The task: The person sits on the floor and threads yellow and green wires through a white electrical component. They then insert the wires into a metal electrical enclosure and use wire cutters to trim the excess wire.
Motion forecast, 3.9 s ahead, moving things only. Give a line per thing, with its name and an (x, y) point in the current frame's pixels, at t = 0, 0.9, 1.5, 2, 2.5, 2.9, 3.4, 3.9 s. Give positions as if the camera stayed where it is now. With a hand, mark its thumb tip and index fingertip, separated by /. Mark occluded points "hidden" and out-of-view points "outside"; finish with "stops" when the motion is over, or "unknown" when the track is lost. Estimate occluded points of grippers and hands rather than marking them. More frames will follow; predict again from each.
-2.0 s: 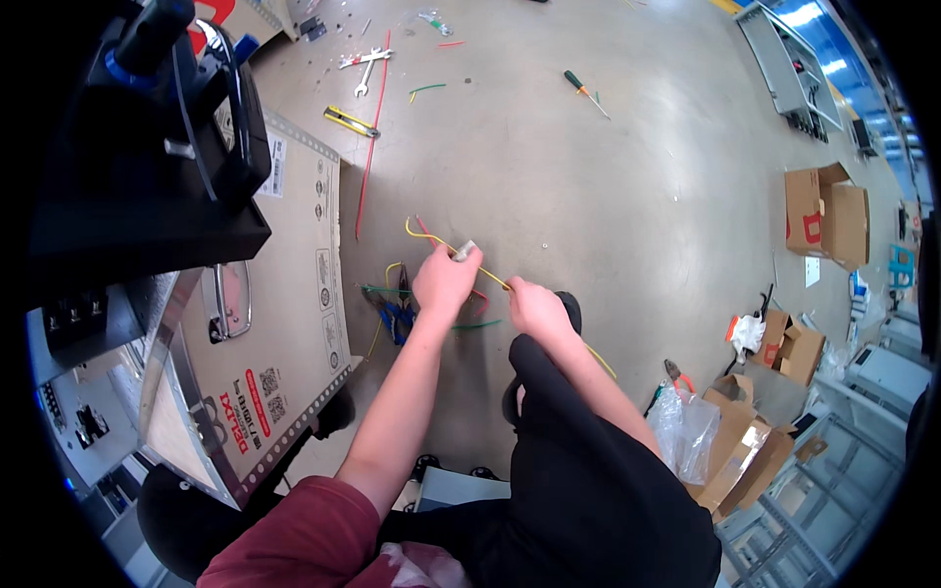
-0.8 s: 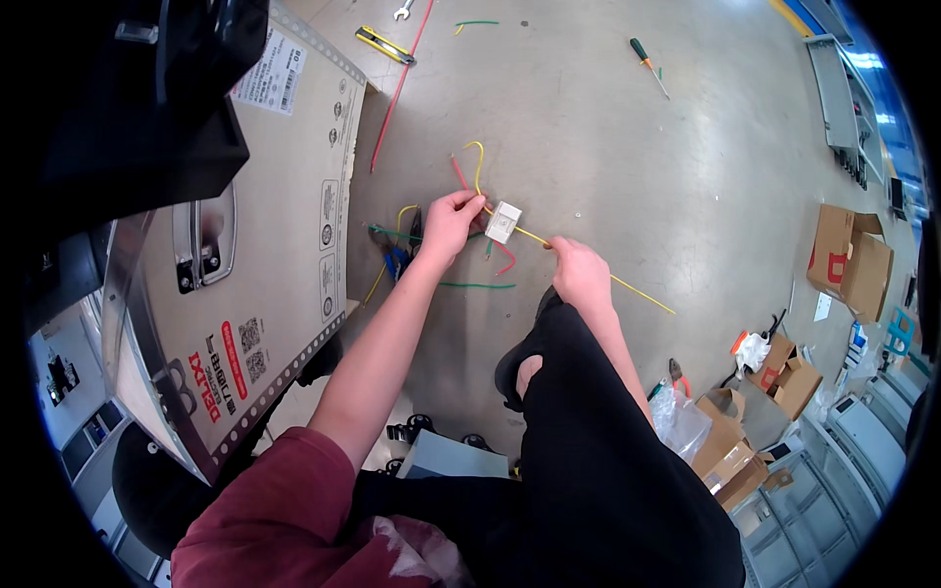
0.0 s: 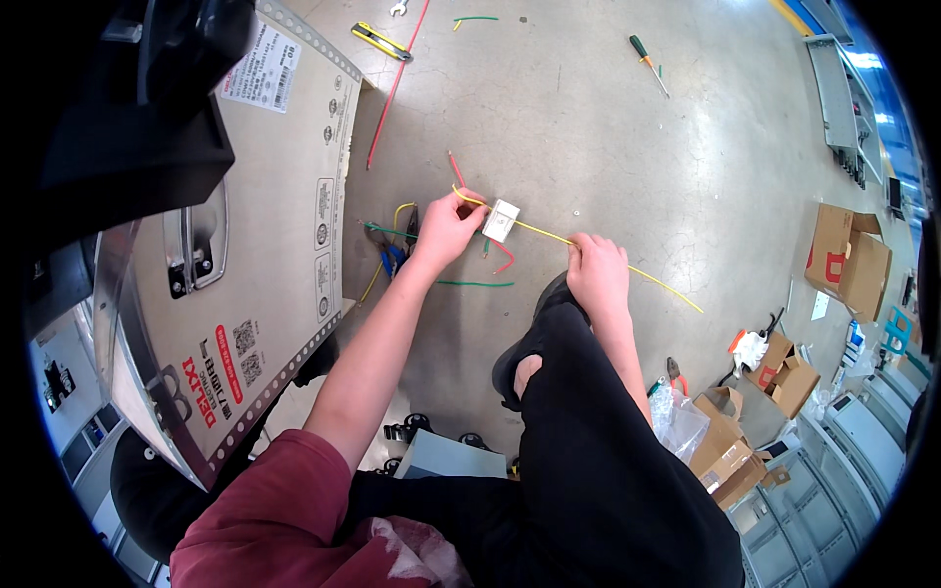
white electrical component: (501, 220) (499, 222) (502, 222) (507, 209) (539, 204) (555, 204) (556, 239) (553, 232)
long yellow wire: (550, 235) (575, 234) (581, 210) (582, 207) (597, 204) (616, 197) (609, 192) (635, 209)
left hand: (483, 209)/(484, 207) (486, 214)/(489, 211) (484, 213)/(488, 209) (492, 202)/(496, 201) (520, 194)/(521, 190) (533, 188)/(546, 173) (536, 210)/(557, 200) (530, 205)/(551, 191)
right hand: (576, 249)/(574, 245) (566, 272)/(562, 260) (531, 217)/(520, 210) (541, 206)/(535, 198) (571, 206)/(568, 198) (594, 200)/(589, 192) (601, 202)/(593, 193) (620, 217)/(614, 207)

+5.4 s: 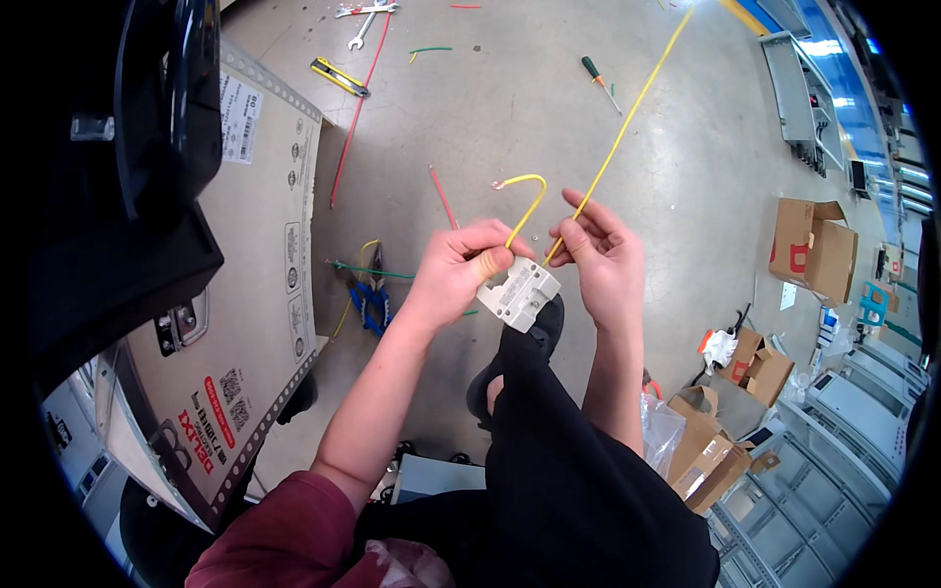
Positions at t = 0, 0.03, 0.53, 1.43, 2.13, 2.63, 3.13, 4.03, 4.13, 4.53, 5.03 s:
white electrical component: (520, 294) (522, 295) (549, 302) (525, 262) (527, 248) (534, 264) (527, 274) (525, 293) (522, 287) (515, 263) (496, 270)
long yellow wire: (575, 215) (578, 214) (584, 234) (520, 297) (550, 233) (552, 194) (527, 217) (523, 232) (517, 231) (470, 203) (491, 215)
left hand: (516, 255)/(526, 258) (518, 258)/(526, 261) (538, 281)/(541, 277) (506, 247)/(504, 245) (515, 229)/(511, 228) (529, 240)/(528, 241) (521, 245)/(521, 254) (520, 254)/(525, 260) (514, 252)/(519, 255) (488, 231)/(504, 238) (479, 245)/(496, 240)
right hand: (568, 220)/(559, 201) (571, 215)/(563, 197) (607, 196)/(607, 192) (523, 330)/(511, 308) (545, 294)/(540, 284) (543, 245)/(543, 241) (527, 269)/(529, 265) (529, 269)/(534, 266) (534, 262)/(539, 249) (531, 283)/(528, 276) (538, 298)/(540, 299)

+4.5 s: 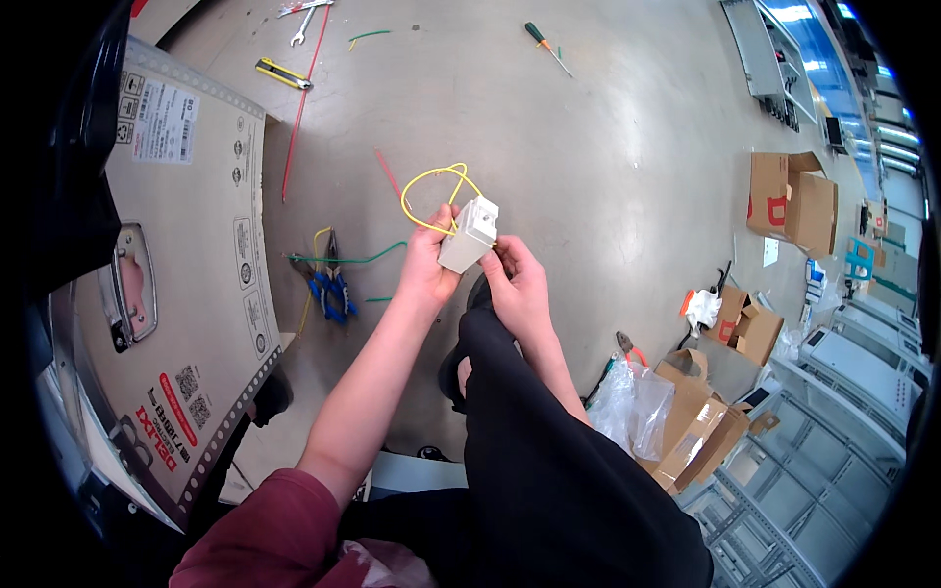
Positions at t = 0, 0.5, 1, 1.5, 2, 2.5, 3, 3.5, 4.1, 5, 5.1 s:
white electrical component: (469, 235) (449, 244) (455, 253) (429, 231) (409, 246) (464, 274) (457, 287) (465, 311) (472, 326) (474, 315) (478, 317)
long yellow wire: (416, 179) (437, 187) (471, 199) (454, 230) (439, 222) (468, 224) (465, 241) (480, 259) (482, 279) (485, 271) (486, 271)
left hand: (438, 205)/(455, 210) (429, 220)/(446, 213) (434, 217)/(454, 218) (405, 199)/(422, 196) (384, 199)/(403, 205) (427, 224)/(445, 233) (425, 232)/(442, 246) (444, 250)/(458, 265) (460, 259)/(478, 273) stops
right hand: (485, 253)/(483, 246) (493, 267)/(496, 268) (513, 310)/(519, 310) (549, 339)/(557, 340) (572, 346)/(579, 347) (473, 307)/(472, 292) (499, 315)/(502, 308) (480, 329)/(492, 258) (517, 318)/(492, 276) (496, 325)/(498, 316) (494, 329)/(494, 321)

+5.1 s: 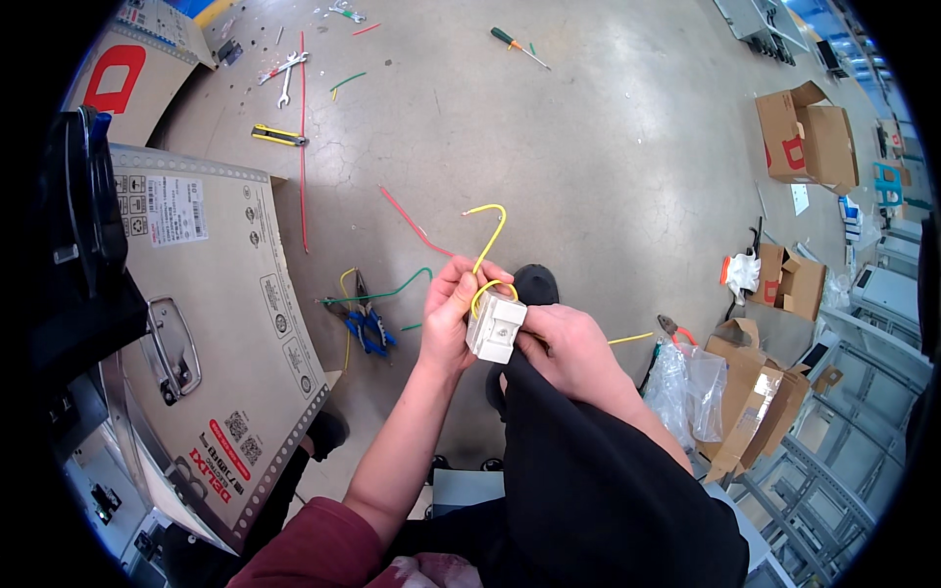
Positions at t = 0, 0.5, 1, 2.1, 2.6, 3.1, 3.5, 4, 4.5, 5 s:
white electrical component: (497, 328) (503, 334) (473, 274) (466, 260) (464, 257) (464, 253) (464, 253) (467, 258) (473, 265) (474, 266)
long yellow wire: (497, 282) (504, 288) (472, 248) (457, 237) (451, 240) (449, 240) (449, 239) (452, 238) (465, 239) (470, 240)
left hand: (466, 270)/(486, 279) (473, 272)/(493, 281) (451, 240)/(460, 243) (449, 242)/(449, 236) (437, 246)/(441, 205) (438, 252)/(426, 226) (434, 256)/(416, 246) (447, 256)/(443, 245) (447, 253)/(448, 246) (444, 255)/(444, 253)
right hand: (516, 336)/(514, 329) (535, 344)/(537, 338) (494, 275)/(493, 273) (452, 284)/(470, 229) (457, 278)/(463, 229) (455, 276)/(462, 230) (454, 274)/(463, 229) (459, 282)/(467, 230) (493, 268)/(481, 237) (491, 270)/(488, 260)

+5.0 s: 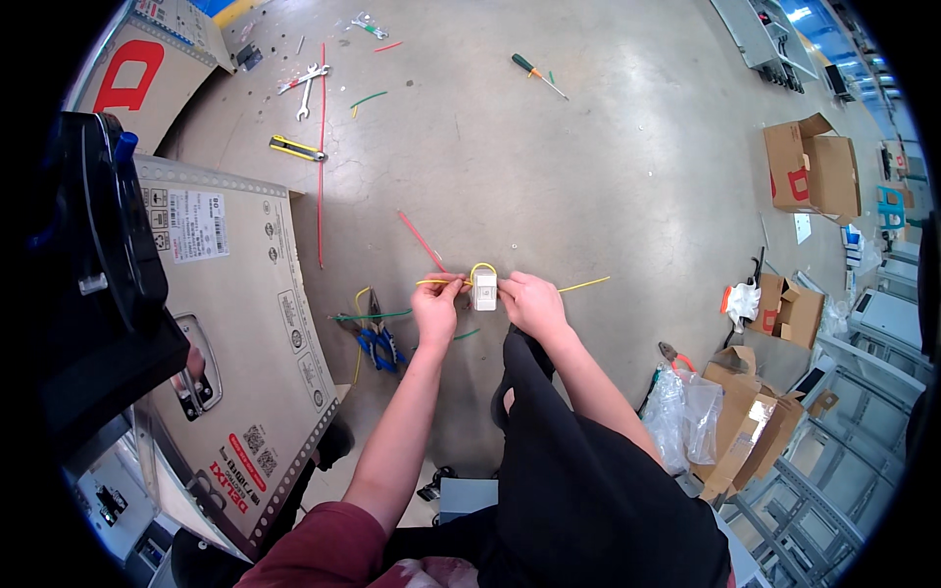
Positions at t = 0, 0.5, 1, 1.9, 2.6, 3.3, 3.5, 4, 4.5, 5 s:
white electrical component: (485, 290) (490, 293) (491, 291) (499, 288) (499, 296) (488, 294) (502, 287) hidden hidden outside
long yellow wire: (482, 265) (486, 263) (487, 266) (487, 277) (496, 272) (513, 282) (540, 252) hidden hidden outside
left hand: (456, 278)/(456, 276) (470, 284)/(471, 277) (475, 285)/(474, 280) (481, 286)/(483, 283) (475, 291)/(484, 265) (475, 302)/(476, 269) (493, 304)/(477, 260) unknown
right hand: (502, 294)/(499, 284) (508, 293)/(507, 287) (501, 287)/(504, 267) (492, 299)/(495, 264) (519, 301)/(516, 290) (527, 289)/(528, 272) (565, 310)/(573, 270) unknown

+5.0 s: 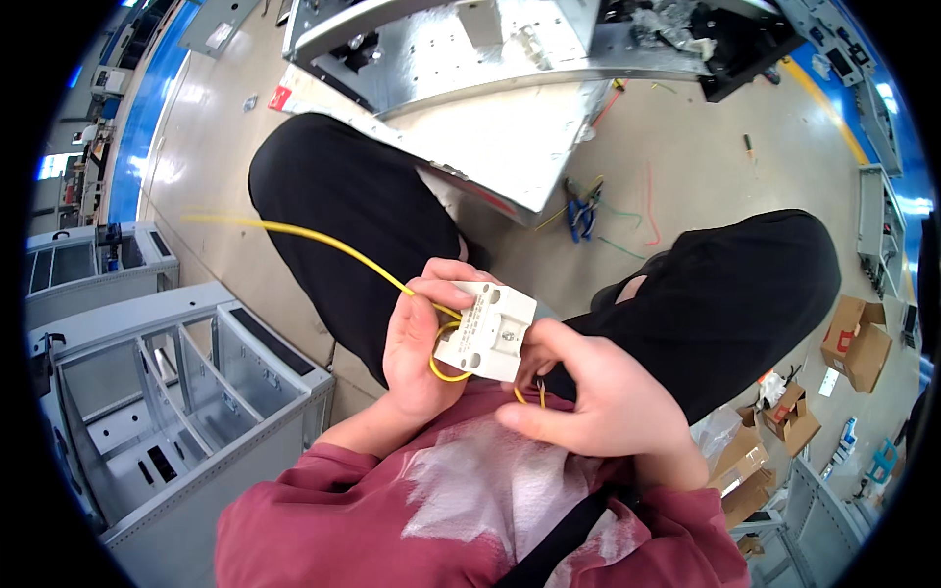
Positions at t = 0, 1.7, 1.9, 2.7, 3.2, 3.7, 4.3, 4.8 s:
white electrical component: (487, 331) (405, 363) (405, 364) (414, 362) (403, 369) (404, 383) (432, 359) (438, 363)
long yellow wire: (441, 309) (366, 378) (366, 378) (368, 369) (381, 387) (396, 383) (414, 377) (419, 388)
left hand: (413, 301)/(461, 309) (351, 385)/(363, 372) (348, 388)/(359, 376) (348, 383)/(365, 393) (365, 399)/(372, 362) (362, 412)/(377, 388) (400, 386)/(414, 358) (392, 395)/(413, 367)
right hand: (509, 410)/(510, 355) (421, 405)/(420, 359) (428, 397)/(431, 374) (435, 392)/(431, 365) (435, 387)/(436, 366) (446, 379)/(441, 365) (459, 374)/(421, 319) (453, 388)/(430, 323)

